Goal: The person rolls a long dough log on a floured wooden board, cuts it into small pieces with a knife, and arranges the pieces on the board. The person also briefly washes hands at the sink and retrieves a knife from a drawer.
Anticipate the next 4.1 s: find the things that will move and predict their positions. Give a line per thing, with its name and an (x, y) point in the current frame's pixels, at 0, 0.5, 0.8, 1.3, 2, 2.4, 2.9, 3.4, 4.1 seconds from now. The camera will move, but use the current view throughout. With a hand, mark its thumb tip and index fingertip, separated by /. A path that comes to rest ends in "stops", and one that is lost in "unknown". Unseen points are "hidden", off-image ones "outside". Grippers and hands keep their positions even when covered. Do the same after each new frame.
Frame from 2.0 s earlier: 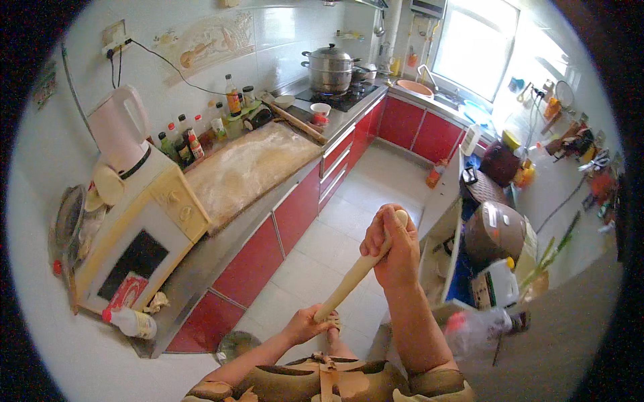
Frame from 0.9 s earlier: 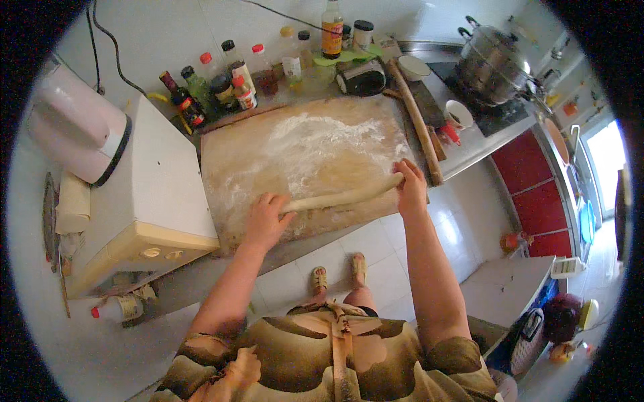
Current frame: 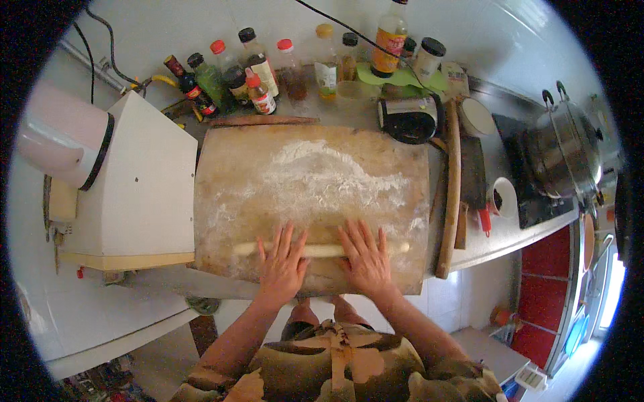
long dough log: (322, 250) (324, 247) (322, 197) (324, 195) (322, 203) (316, 195) (323, 197) (325, 195) (330, 186)
left hand: (307, 251)/(302, 223) (288, 240)/(279, 213) (321, 175)/(318, 150) (317, 176)/(313, 155) (304, 211)/(292, 184) (288, 180)/(268, 159) (295, 170)/(285, 141) (311, 184)/(306, 154) (335, 185)/(332, 162)
right hand: (342, 251)/(342, 221) (372, 238)/(378, 207) (330, 156)/(337, 136) (335, 173)/(340, 150) (324, 196)/(324, 170) (324, 181)/(330, 153) (324, 174)/(333, 147) (349, 191)/(363, 166) (346, 181)/(353, 155)

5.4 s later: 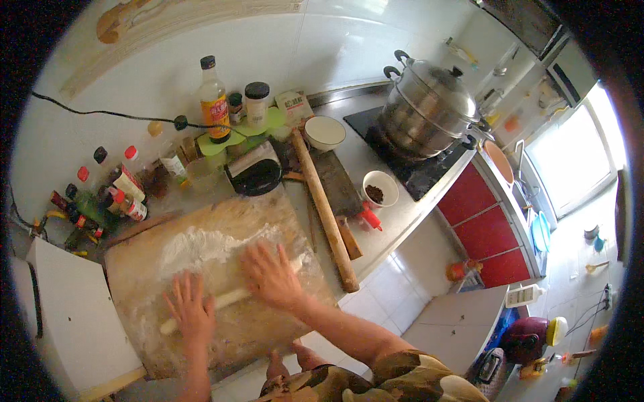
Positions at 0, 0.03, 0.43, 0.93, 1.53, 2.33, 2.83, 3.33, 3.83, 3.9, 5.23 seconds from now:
long dough log: (233, 295) (231, 292) (235, 311) (220, 306) (238, 300) hidden hidden hidden hidden hidden hidden
left hand: (208, 300)/(197, 277) (204, 295)/(192, 271) (201, 328)/(185, 305) (234, 307)/(225, 285) (212, 301)/(198, 280) (418, 231)/(412, 222) (472, 246)/(467, 242) (492, 221)/(487, 218) (497, 199)/(493, 197) (498, 198)/(495, 196) (500, 187)/(495, 183)
right hand: (251, 282)/(245, 257) (252, 274)/(248, 248) (274, 296)/(271, 265) (233, 300)/(227, 275) (249, 297)/(234, 270) (461, 216)/(445, 215) (491, 234)/(484, 235) (510, 214)/(507, 214) (543, 174)/(542, 174) (547, 171)/(546, 171) (560, 133)/(558, 131)

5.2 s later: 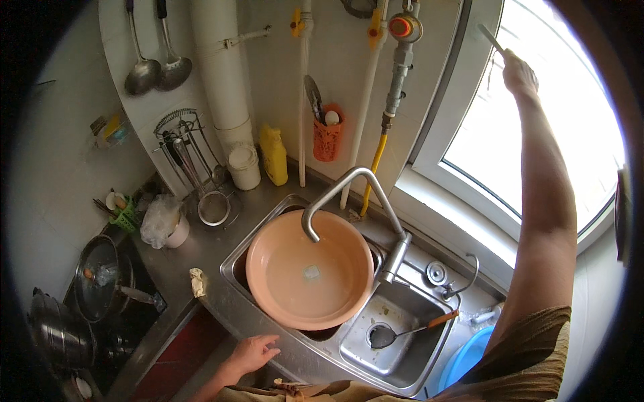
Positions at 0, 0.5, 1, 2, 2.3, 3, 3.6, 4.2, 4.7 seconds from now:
white-framed window sash: (533, 126) (505, 146) (436, 191) stops
black stove knob: (112, 352) (112, 352) (112, 352) (112, 352) (109, 351) (107, 353) (91, 375) hidden hidden
left hand: (278, 353)/(276, 338) (288, 351)/(290, 336) (208, 372)/(207, 360) outside outside outside outside unknown

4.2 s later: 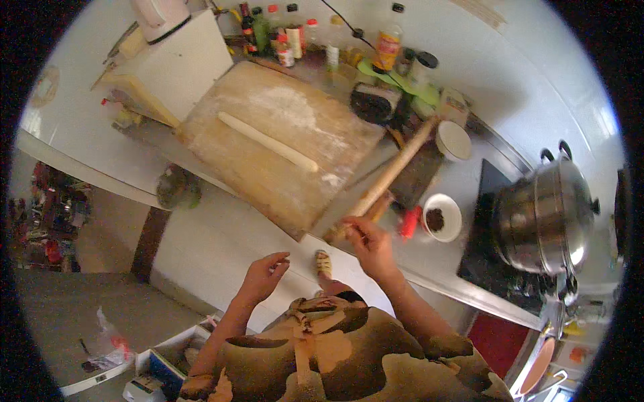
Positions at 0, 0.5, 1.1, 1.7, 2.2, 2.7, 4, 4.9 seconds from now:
long dough log: (267, 142) (254, 132) (262, 145) (274, 132) (270, 134) (247, 141) (264, 129) (263, 132)
left hand: (285, 266)/(286, 254) (257, 157)/(260, 137) (268, 149)/(278, 127) (286, 124)/(294, 106) (271, 126)/(281, 107) (232, 147)/(243, 123) (272, 124)/(280, 104) (263, 112)/(269, 93)
right hand: (348, 232)/(346, 222) (291, 139)/(292, 125) (283, 144)/(302, 129) (297, 121)/(316, 106) (298, 139)/(321, 124) (293, 128)/(315, 106) (285, 131)/(300, 114) (301, 144)/(321, 127)

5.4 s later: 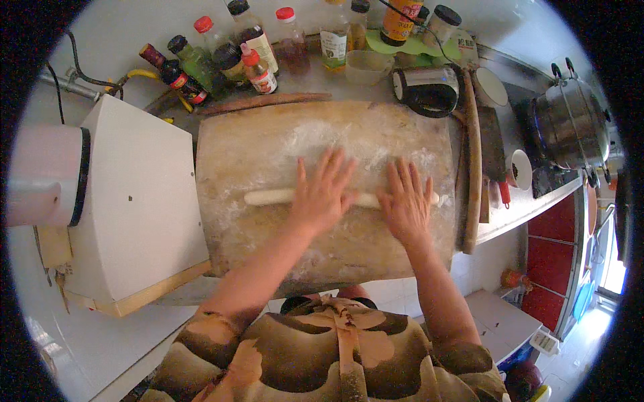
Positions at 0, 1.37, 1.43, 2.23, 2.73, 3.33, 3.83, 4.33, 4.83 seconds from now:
long dough log: (344, 198) (339, 210) (340, 209) (340, 166) (343, 178) (344, 203) (337, 204) (346, 194) (341, 186)
left hand: (351, 195)/(351, 161) (305, 197)/(305, 167) (303, 208)/(302, 177) (339, 164)/(341, 137) (338, 183)/(337, 157) (304, 216)/(301, 184) (290, 207)/(282, 176) (359, 199)/(360, 166) (353, 182)/(349, 152)
right hand: (381, 191)/(393, 162) (374, 207)/(389, 173) (377, 210)/(392, 176) (342, 148)/(352, 122) (354, 168)/(361, 143) (378, 203)/(389, 171) (377, 203)/(389, 174) (386, 188)/(397, 161) (356, 161)/(366, 136)

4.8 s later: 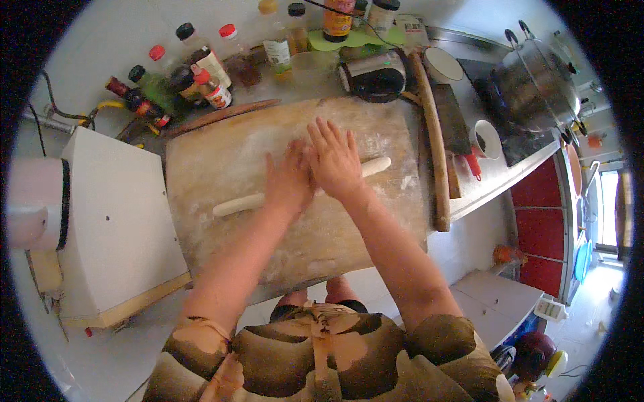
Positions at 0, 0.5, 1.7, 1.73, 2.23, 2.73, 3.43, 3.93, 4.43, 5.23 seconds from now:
long dough log: (304, 186) (305, 198) (299, 169) (300, 173) (296, 186) (296, 172) (296, 172) (299, 182) (293, 202) (292, 228)
left hand: (315, 180)/(309, 152) (301, 189)/(290, 161) (292, 159)/(281, 131) (299, 171)/(289, 142) (285, 177)/(275, 153) (271, 159)/(272, 141) (311, 150)/(305, 126) (303, 178)/(293, 148) (271, 201)/(262, 170) (250, 238)/(241, 209)
right hand: (314, 159)/(321, 133) (340, 176)/(348, 149) (313, 150)/(313, 126) (316, 159)/(315, 135) (321, 177)/(315, 146) (309, 227)/(295, 198) (323, 147)/(325, 119) (329, 166)/(332, 138) (330, 200)/(334, 163) (335, 253)/(329, 218)

